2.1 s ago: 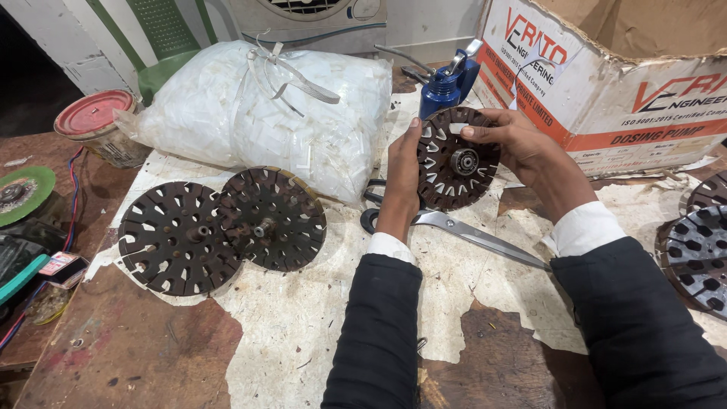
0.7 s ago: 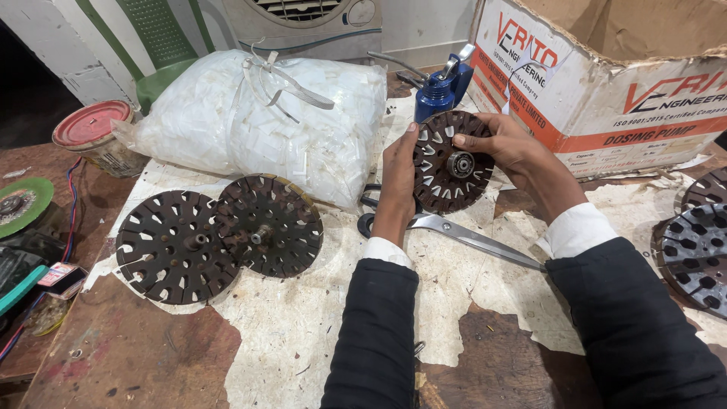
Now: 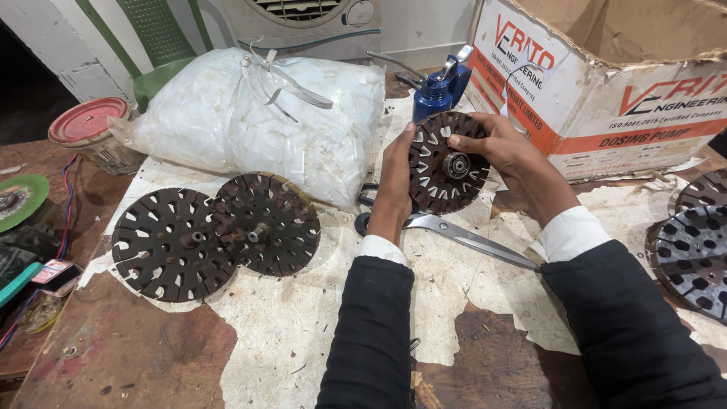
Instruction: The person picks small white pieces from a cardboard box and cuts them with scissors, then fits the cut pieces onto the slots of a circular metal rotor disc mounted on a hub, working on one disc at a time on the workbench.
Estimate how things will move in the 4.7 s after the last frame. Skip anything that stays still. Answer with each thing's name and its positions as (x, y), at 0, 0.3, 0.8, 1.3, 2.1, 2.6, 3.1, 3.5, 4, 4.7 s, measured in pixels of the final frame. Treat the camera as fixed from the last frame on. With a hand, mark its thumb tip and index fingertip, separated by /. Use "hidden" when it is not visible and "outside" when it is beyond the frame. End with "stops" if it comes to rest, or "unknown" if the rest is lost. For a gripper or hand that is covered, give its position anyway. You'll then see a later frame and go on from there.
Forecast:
left hand: (409, 125)/(428, 127) (411, 124)/(431, 125) (411, 123)/(428, 117) (412, 124)/(432, 128) (409, 122)/(427, 120) (417, 132)/(437, 132) (432, 140)/(435, 130) (431, 140)/(434, 133) (424, 134)/(438, 137) (447, 133)/(445, 127)
right hand: (449, 142)/(449, 129) (455, 116)/(447, 130) (458, 117)/(451, 126) (455, 123)/(451, 128) (457, 124)/(451, 129) (451, 136)/(451, 115) (458, 138)/(455, 122) (452, 140)/(449, 124) (455, 135)/(467, 131) (463, 139)/(453, 121)

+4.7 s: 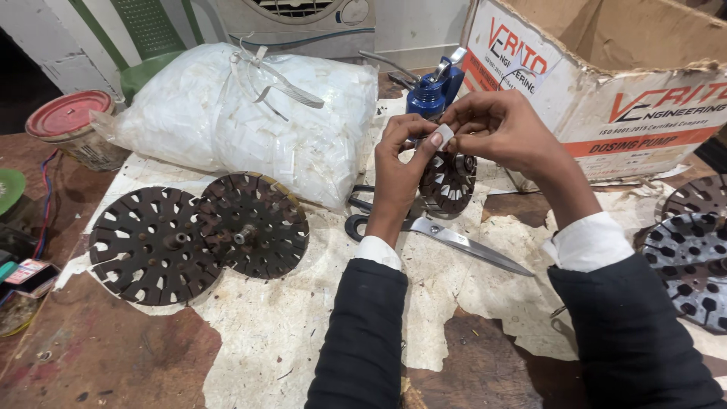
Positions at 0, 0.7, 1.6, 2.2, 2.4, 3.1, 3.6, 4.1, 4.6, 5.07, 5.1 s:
large steel scissors with black handles: (435, 229) (435, 229) (449, 220) (456, 214) (447, 206) (449, 173) (458, 190) (435, 193) (373, 188) (371, 174) (372, 172)
small white insulation piece: (444, 135) (422, 125) (423, 135) (380, 123) (380, 107) (433, 118) (431, 124) (398, 110) hidden hidden hidden
left hand: (438, 135)/(437, 129) (418, 126)/(409, 114) (420, 130)/(418, 129) (377, 116)/(376, 115) (376, 102)/(377, 92) (418, 106)/(429, 104) (418, 114)/(427, 110) (387, 100)/(395, 97) (270, 127)/(281, 120) (267, 122)/(276, 114) (268, 121)/(276, 112)
right hand: (455, 141)/(445, 123) (478, 244)/(493, 222) (481, 235)/(484, 219) (499, 232)/(502, 213) (498, 217)/(488, 199) (458, 125)/(440, 116) (450, 148)/(466, 140) (425, 131)/(431, 123) (432, 237)/(416, 213) (442, 253)/(427, 196) (435, 255)/(424, 191)

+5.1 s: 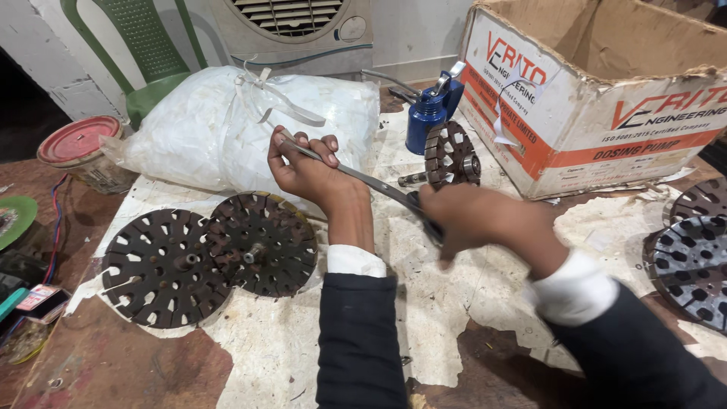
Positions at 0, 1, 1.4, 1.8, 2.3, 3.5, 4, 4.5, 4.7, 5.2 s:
large steel scissors with black handles: (378, 185) (364, 116) (387, 155) (401, 153) (405, 146) (426, 129) (390, 168) (392, 169) (398, 176) (409, 178)
small white insulation piece: hidden (298, 126) hidden hidden hidden (389, 169) (374, 162) (355, 153) (357, 156) (364, 151)
left hand: (274, 139)/(282, 130) (285, 118)/(291, 114) (392, 166)/(395, 168) (398, 174)/(397, 178) (407, 173)/(409, 178) (386, 162)/(394, 165) (370, 159)/(375, 160) (353, 151)/(359, 148) (357, 152)/(364, 148) (362, 149)/(370, 149)
right hand: (445, 266)/(431, 202) (369, 198)/(389, 165) (397, 211)/(416, 182) (411, 196)/(436, 172) (409, 200)/(435, 179) (406, 197)/(416, 186) (392, 235)/(398, 226) (399, 249)/(434, 214) (402, 246)/(436, 218) (424, 243)/(434, 210)

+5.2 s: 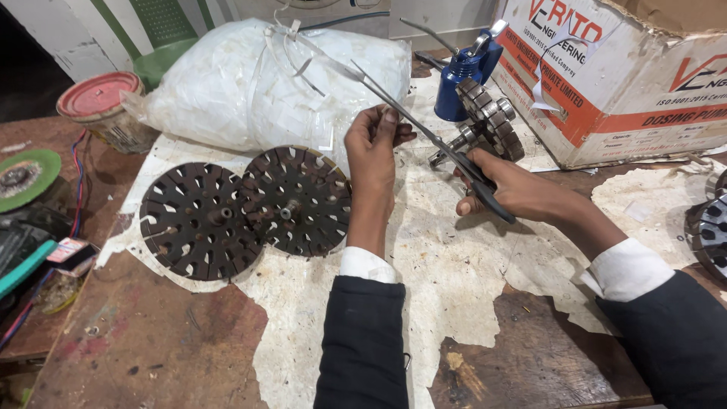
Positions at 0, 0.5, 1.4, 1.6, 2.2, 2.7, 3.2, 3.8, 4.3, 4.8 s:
small white insulation piece: (393, 114) (393, 116) (407, 117) (407, 121) (409, 121) (412, 123) (413, 124) (420, 126) (427, 131) (433, 133)
left hand: (392, 111)/(399, 112) (393, 111)/(398, 113) (407, 113)/(407, 113) (407, 116)/(407, 114) (413, 116)/(414, 114) (414, 117)/(417, 115) (416, 121)/(417, 120) (423, 123)/(425, 123) (427, 129)/(427, 127) (434, 127)/(434, 131)
right hand: (453, 210)/(461, 178) (453, 209)/(468, 182) (467, 211)/(483, 185) (464, 213)/(480, 182) (465, 208)/(494, 184) (464, 210)/(493, 187) (459, 210)/(489, 188) (463, 210)/(491, 188) (468, 212)/(483, 182) (469, 212)/(488, 192)

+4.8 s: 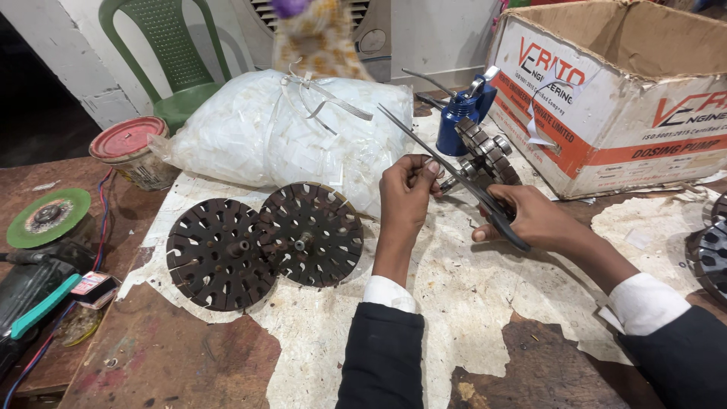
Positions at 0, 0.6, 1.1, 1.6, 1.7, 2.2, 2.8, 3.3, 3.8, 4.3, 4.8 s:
small white insulation piece: (436, 167) (412, 154) (407, 156) (411, 159) (412, 159) (397, 155) (400, 156) (401, 159) (405, 160) (412, 165) (417, 166)
left hand: (437, 162)/(437, 165) (415, 151)/(416, 150) (413, 151)/(413, 151) (417, 154)/(416, 154) (417, 155)/(418, 154) (402, 153)/(402, 148) (405, 151)/(405, 151) (405, 154)/(407, 155) (411, 155)/(409, 159) (419, 159)/(416, 160) (420, 161)/(419, 160)
right hand: (474, 242)/(492, 222) (469, 243)/(493, 208) (469, 245)/(499, 216) (465, 245)/(498, 218) (464, 243)/(497, 220) (468, 246)/(498, 217) (473, 247)/(490, 211) (467, 247)/(494, 217) (466, 249)/(502, 224) (472, 248)/(489, 206) (474, 245)/(493, 205)

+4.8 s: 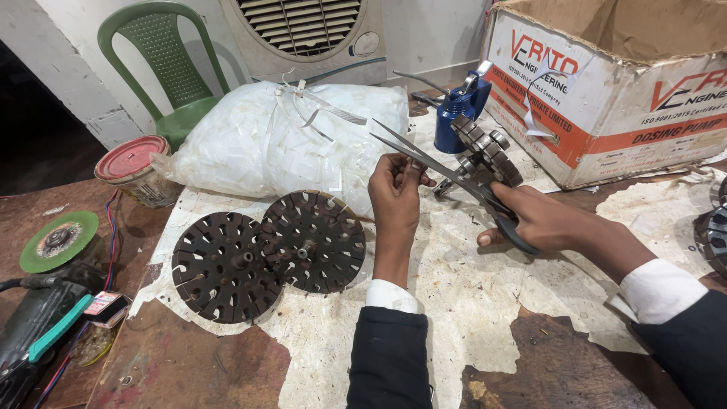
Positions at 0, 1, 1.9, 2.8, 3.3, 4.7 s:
slotted brown rotor disc with white inserts and bearing hub: (486, 151) (486, 151) (486, 151) (486, 151) (486, 151) (485, 175)
large steel scissors with black handles: (452, 176) (456, 177) (465, 198) (468, 212) stops
small white insulation piece: (416, 166) (419, 165) (424, 155) (424, 174) (419, 275) (471, 169)
left hand: (419, 160)/(418, 160) (420, 160)/(422, 161) (423, 157)/(422, 150) (420, 167)/(420, 162) (387, 154)/(387, 146) (458, 178)/(448, 148)
right hand: (479, 241)/(496, 199) (479, 234)/(504, 218) (516, 221)/(512, 219) (435, 179)/(429, 167) (418, 308)/(410, 290) (475, 169)/(473, 172)

